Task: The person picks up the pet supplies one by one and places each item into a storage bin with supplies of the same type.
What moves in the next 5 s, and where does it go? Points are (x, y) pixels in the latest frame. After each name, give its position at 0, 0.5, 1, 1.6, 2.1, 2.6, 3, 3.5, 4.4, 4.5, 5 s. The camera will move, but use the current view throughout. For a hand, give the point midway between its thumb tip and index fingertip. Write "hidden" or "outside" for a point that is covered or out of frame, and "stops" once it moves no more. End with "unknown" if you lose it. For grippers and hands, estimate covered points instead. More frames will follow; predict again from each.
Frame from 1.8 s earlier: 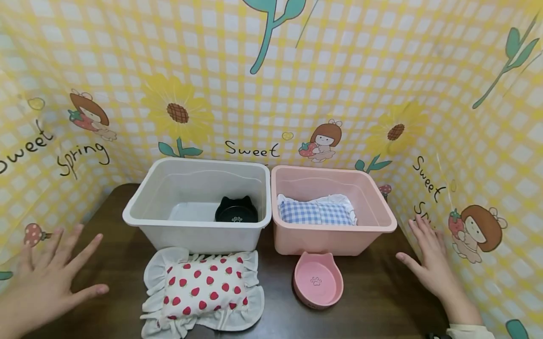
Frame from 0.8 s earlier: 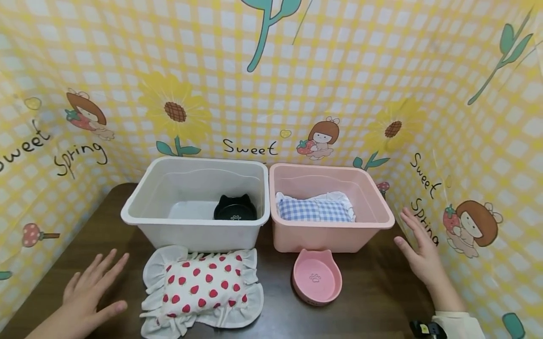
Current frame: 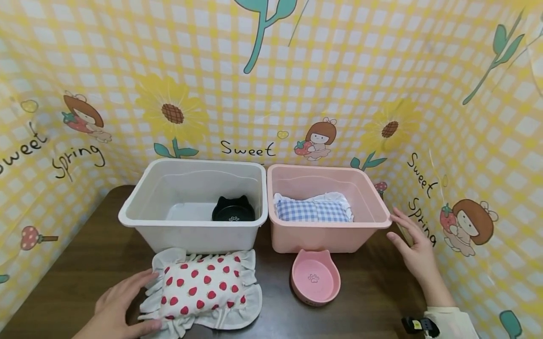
strawberry print ruffled pillow: (202, 287) (204, 288) (206, 287) (210, 290) (214, 288) (220, 258) (238, 221) (267, 190) (311, 176) (313, 175) (323, 184)
left hand: (154, 293) (163, 296) (164, 297) (164, 295) (160, 287) (157, 252) (176, 211) (212, 178) (266, 161) (270, 161) (286, 169)

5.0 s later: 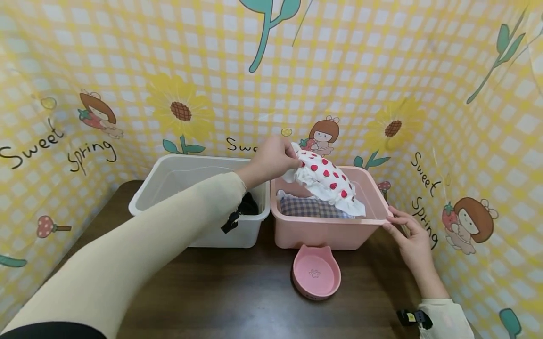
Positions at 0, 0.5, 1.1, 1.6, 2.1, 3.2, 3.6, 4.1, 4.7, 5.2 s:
strawberry print ruffled pillow: (325, 180) (327, 186) (329, 192) (328, 199) (324, 201) (317, 205) stops
left hand: (288, 165) (292, 173) (300, 181) (304, 191) (302, 197) (304, 203) (300, 231) (292, 251) (286, 257) (294, 255)

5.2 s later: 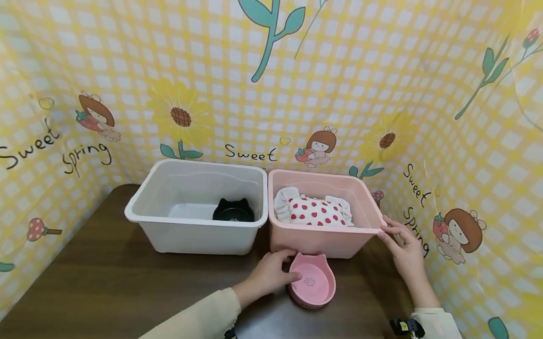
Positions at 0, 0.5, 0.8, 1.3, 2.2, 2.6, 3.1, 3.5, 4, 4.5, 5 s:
pink cat-ear pet bowl: (311, 281) (311, 281) (310, 282) (308, 286) (299, 280) (288, 252) (267, 223) (243, 200) (215, 185) (194, 187) (189, 194)
left hand: (290, 262) (290, 258) (289, 257) (289, 258) (286, 245) (276, 218) (257, 192) (231, 171) (203, 161) (182, 165) (177, 173)

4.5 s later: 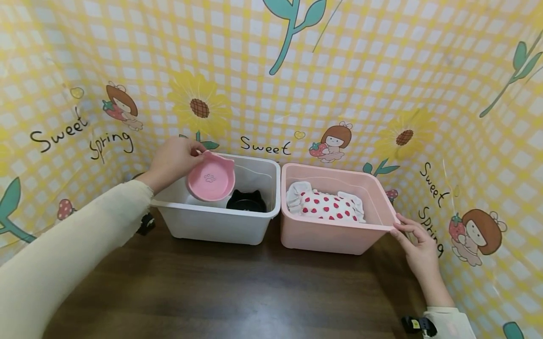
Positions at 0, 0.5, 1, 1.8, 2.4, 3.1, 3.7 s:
pink cat-ear pet bowl: (211, 177) (206, 183) (208, 186) (202, 197) stops
left hand: (199, 156) (194, 164) (197, 168) (196, 169) (196, 165) (191, 166) (181, 172)

